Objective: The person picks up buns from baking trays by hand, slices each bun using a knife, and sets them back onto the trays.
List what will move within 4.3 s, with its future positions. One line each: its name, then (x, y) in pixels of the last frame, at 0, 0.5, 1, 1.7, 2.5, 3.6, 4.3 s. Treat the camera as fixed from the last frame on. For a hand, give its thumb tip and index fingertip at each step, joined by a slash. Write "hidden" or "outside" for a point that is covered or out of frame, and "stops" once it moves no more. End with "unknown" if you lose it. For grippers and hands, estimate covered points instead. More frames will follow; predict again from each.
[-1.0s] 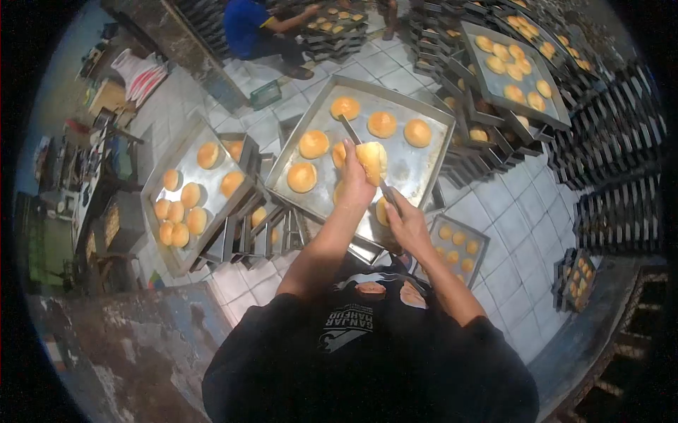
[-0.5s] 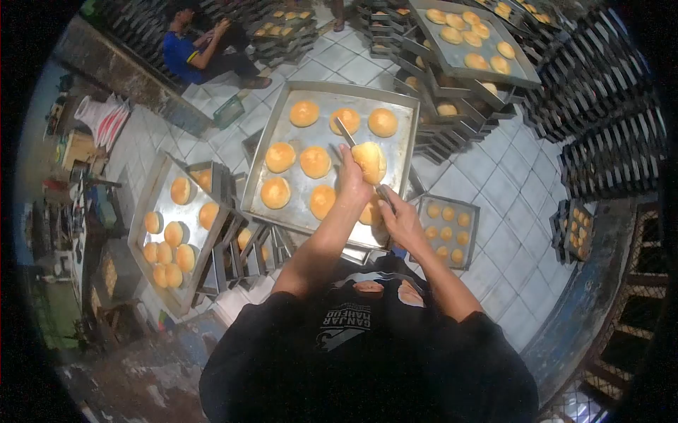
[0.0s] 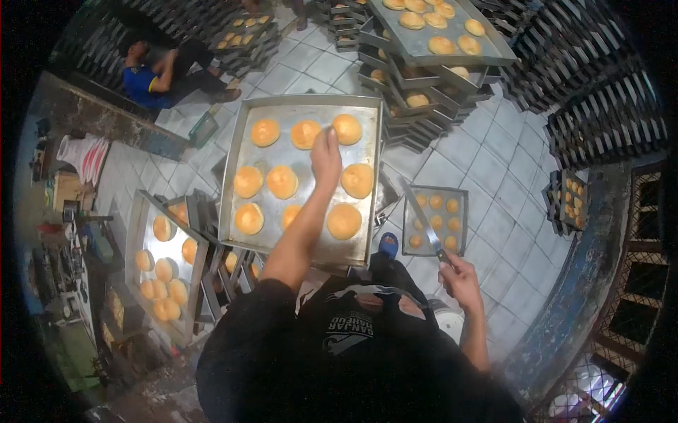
long knife: (426, 225) (417, 204) (308, 203) (311, 212) (311, 214) (308, 199) (428, 170)
round golden bun: (346, 129) (359, 145) (274, 174) (283, 185) (278, 200) (311, 181) (359, 143)
left hand: (334, 133)/(331, 130) (368, 147)/(354, 135) (247, 168)/(264, 157) (252, 175)/(269, 165) (253, 185)/(265, 182) (276, 171)/(302, 165) (326, 121)/(324, 122)
right hand: (441, 266)/(438, 251) (424, 237)/(424, 219) (348, 249)/(347, 224) (344, 253)/(343, 225) (348, 248)/(343, 223) (333, 231)/(330, 220) (434, 220)/(429, 214)

